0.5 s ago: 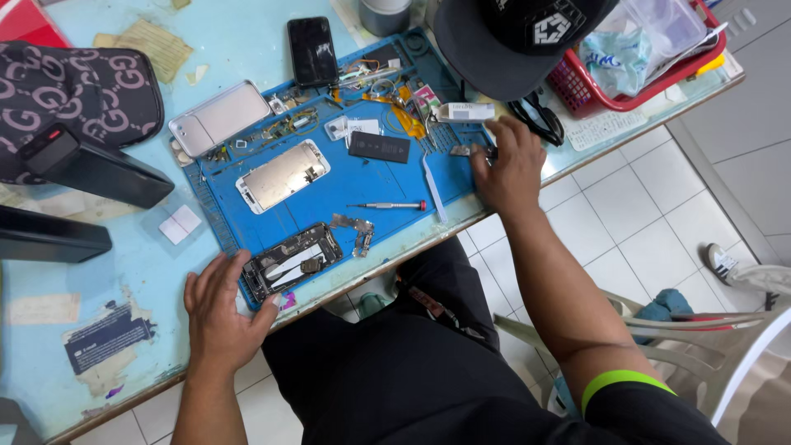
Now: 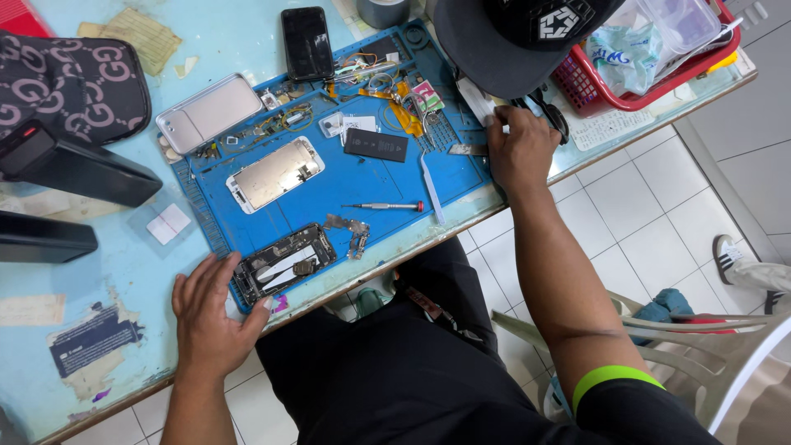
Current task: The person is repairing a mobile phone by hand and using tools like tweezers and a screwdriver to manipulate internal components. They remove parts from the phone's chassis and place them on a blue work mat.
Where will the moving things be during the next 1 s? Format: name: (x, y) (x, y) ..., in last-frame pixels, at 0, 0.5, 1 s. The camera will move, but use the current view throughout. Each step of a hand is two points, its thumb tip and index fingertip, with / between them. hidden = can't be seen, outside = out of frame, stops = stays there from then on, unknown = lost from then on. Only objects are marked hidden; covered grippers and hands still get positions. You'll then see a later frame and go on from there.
small white rectangular box: (477, 101) (501, 103) (491, 85)
right hand: (492, 120)/(499, 116) (512, 117)/(517, 123) (528, 127)/(533, 135)

